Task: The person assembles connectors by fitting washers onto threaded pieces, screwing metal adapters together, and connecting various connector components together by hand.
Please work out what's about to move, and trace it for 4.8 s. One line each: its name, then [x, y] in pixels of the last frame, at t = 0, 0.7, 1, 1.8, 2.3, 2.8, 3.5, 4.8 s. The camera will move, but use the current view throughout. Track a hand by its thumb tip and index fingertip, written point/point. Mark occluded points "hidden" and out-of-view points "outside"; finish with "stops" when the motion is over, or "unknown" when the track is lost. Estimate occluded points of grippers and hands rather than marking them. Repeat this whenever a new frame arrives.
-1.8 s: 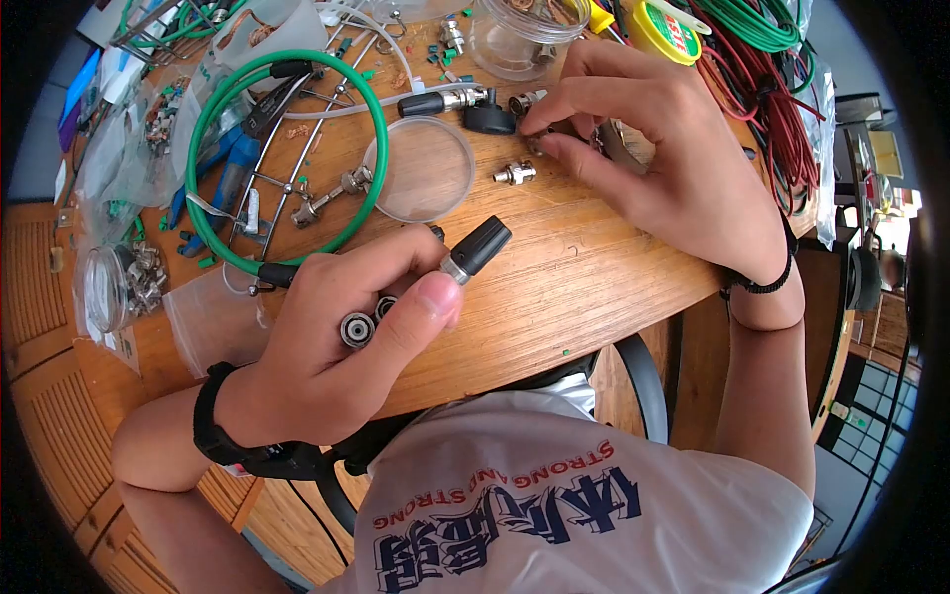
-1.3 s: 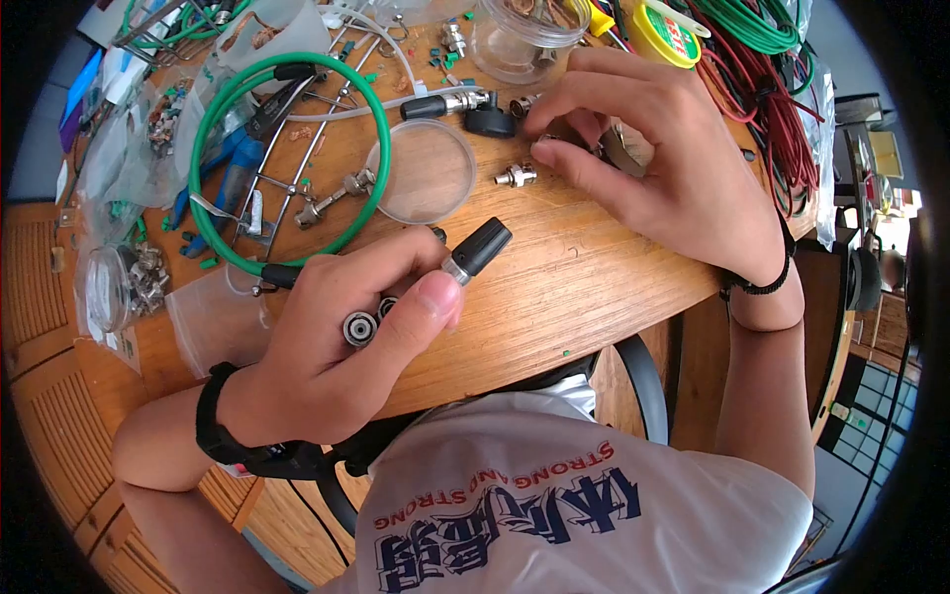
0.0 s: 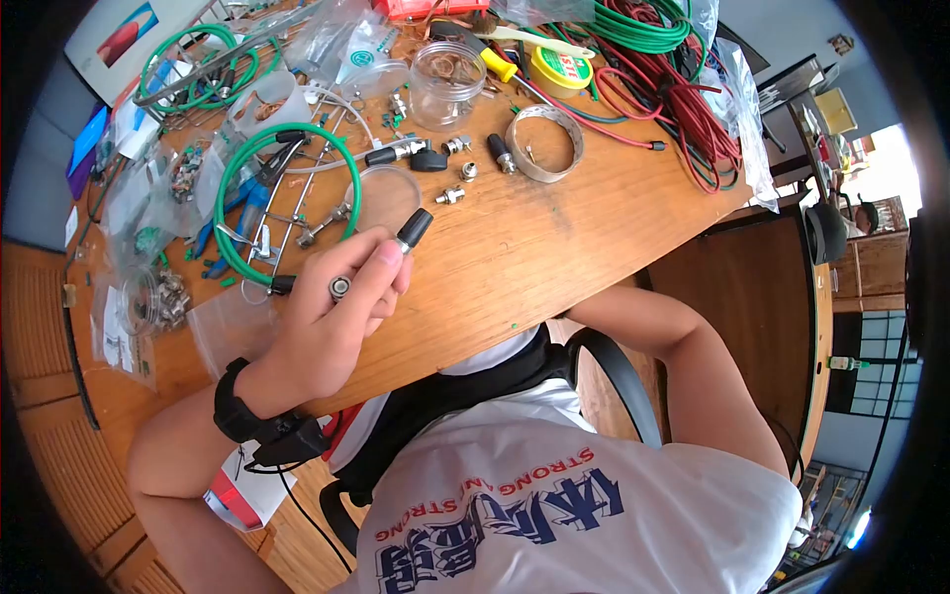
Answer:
thin wire pin with translucent insulator: [530, 153] hidden hidden hidden [412, 182] [411, 187] [411, 194] [420, 197]
left hand: [394, 242]/[395, 292] [394, 245]/[394, 294] [394, 244]/[395, 293] [402, 267]/[415, 267] [402, 262]/[413, 264] [403, 263]/[412, 269] [402, 261]/[403, 277] [408, 263]/[396, 279]
right hand: [477, 328]/[470, 317] [546, 145]/[534, 142] [553, 150]/[545, 141] [459, 174]/[446, 164] [453, 197]/[448, 179] [443, 207]/[435, 188] [443, 202]/[439, 186] [440, 214]/[440, 188]

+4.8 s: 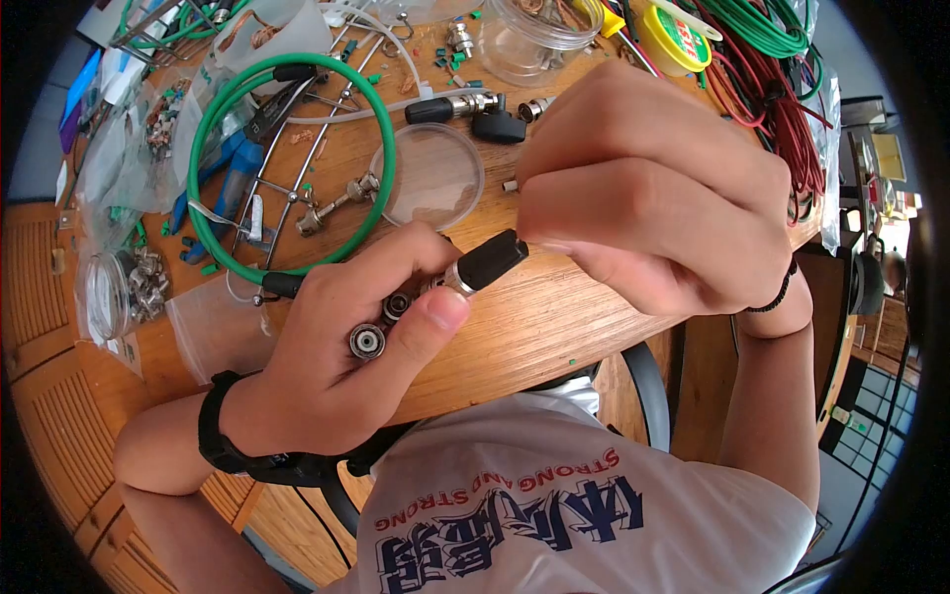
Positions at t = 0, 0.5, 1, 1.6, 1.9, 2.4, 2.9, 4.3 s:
thin wire pin with translucent insulator: [522, 247] [519, 235] [524, 231] [537, 285] [538, 267] [531, 251] [530, 251] [577, 258]
left hand: [460, 295]/[437, 302] [460, 292]/[444, 305] [454, 291]/[448, 300] [459, 302]/[472, 271] [461, 302]/[459, 289] [457, 299]/[462, 291] [457, 301]/[453, 298] [453, 295]/[461, 272]
right hand: [530, 246]/[543, 206] [538, 224]/[548, 198] [550, 209]/[550, 191] [538, 283]/[562, 236] [537, 273]/[565, 225] [544, 233]/[558, 205] [546, 234]/[560, 210] [605, 251]/[614, 214]

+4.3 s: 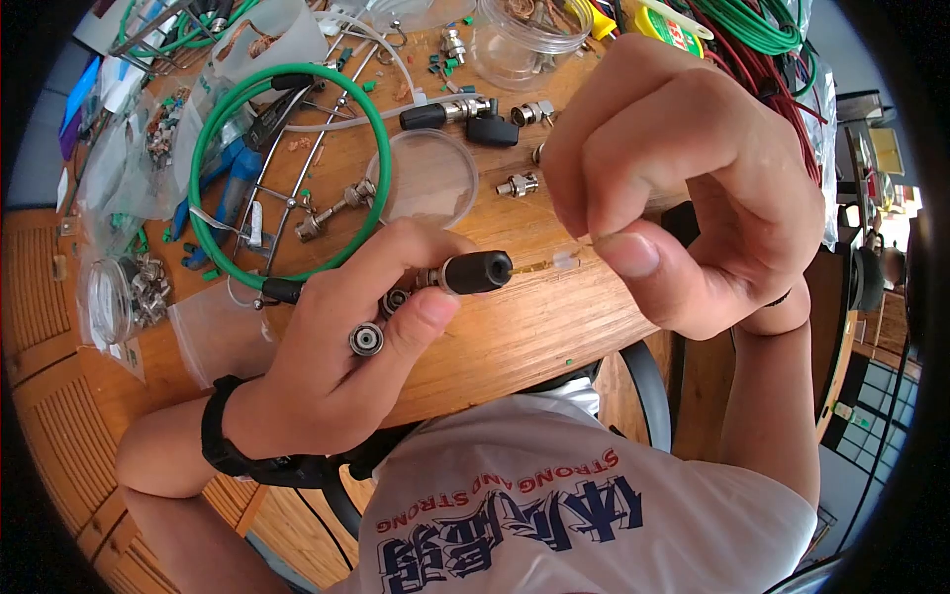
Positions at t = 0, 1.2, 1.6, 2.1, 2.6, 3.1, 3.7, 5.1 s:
thin wire pin with translucent insulator: [564, 258] [541, 309] [533, 280] [519, 257] [509, 274] [515, 278] [517, 283] [504, 290]
right hand: [591, 250]/[599, 214] [564, 299]/[581, 267] [563, 260]/[574, 240] [553, 234]/[560, 218] [532, 257]/[546, 225] [523, 276]/[548, 236] [529, 295]/[550, 255] [533, 280]/[548, 245]

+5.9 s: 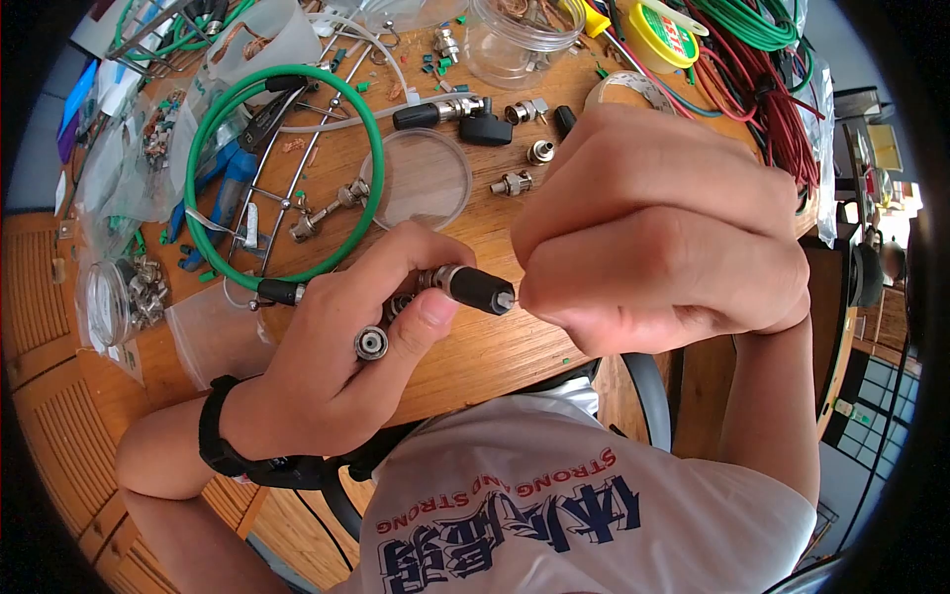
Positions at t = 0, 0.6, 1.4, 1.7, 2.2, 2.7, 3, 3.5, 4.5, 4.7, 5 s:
thin wire pin with translucent insulator: [508, 300] [507, 297] [507, 300] [509, 300] [511, 300] [513, 299] [512, 296] [538, 285] [508, 282] stops
right hand: [516, 276]/[540, 272] [515, 270]/[540, 268] [513, 265]/[535, 266] [506, 277]/[536, 259] [507, 290]/[535, 257] [516, 287]/[542, 257] [516, 286]/[545, 257] [562, 286]/[585, 245] [520, 284]/[542, 244] [514, 286]/[542, 243] [514, 279]/[536, 248]

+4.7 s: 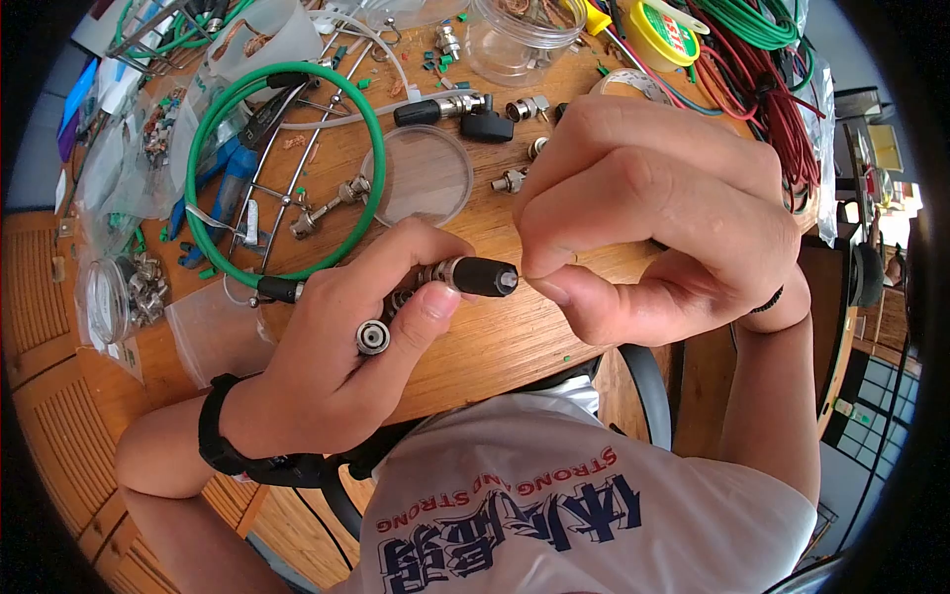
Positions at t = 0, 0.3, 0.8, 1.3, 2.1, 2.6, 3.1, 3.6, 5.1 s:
thin wire pin with translucent insulator: [509, 279] [511, 282] [510, 276] [513, 292] [515, 281] [513, 276] [530, 260] [514, 264] [515, 254]
left hand: [450, 286]/[459, 265] [450, 287]/[458, 269] [450, 288]/[459, 275] [453, 294]/[461, 278] [448, 293]/[461, 282] [441, 292]/[455, 280] [442, 286]/[454, 275] [445, 288]/[459, 278] [437, 280]/[443, 284]
right hand: [516, 281]/[545, 239] [517, 275]/[538, 244] [521, 264]/[541, 238] [519, 279]/[540, 249] [526, 280]/[539, 257] [537, 274]/[553, 242] [557, 259]/[573, 223] [541, 259]/[552, 232] [550, 231]/[560, 213]

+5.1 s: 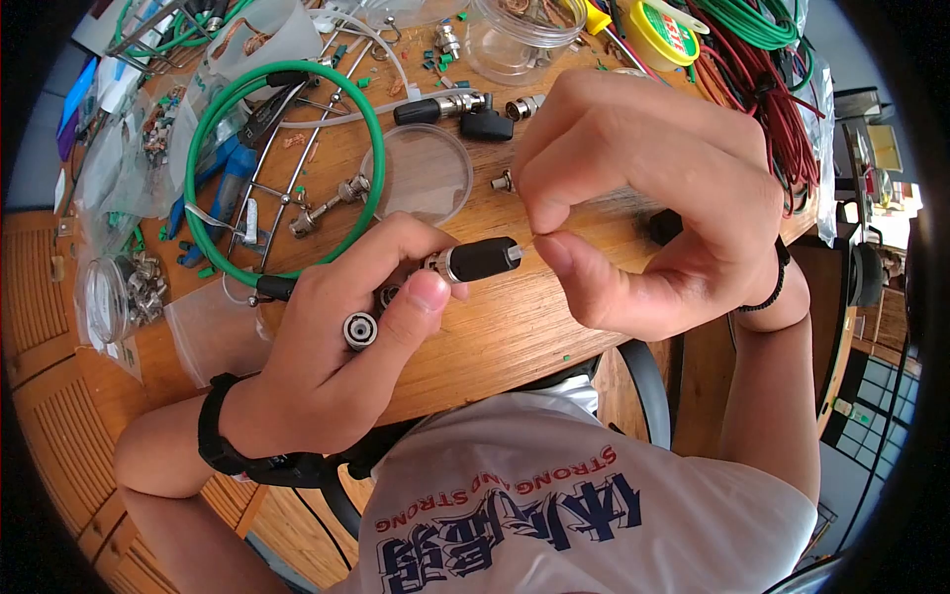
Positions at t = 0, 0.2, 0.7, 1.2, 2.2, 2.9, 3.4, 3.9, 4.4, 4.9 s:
thin wire pin with translucent insulator: [515, 252] [516, 258] [520, 268] [516, 277] [514, 261] [516, 264] [517, 265] [516, 270] [515, 275] [504, 306]
right hand: [550, 230]/[561, 211] [547, 238]/[557, 220] [547, 264]/[550, 244] [516, 269]/[545, 242] [538, 258]/[549, 222] [528, 256]/[549, 230] [526, 261]/[548, 229] unknown

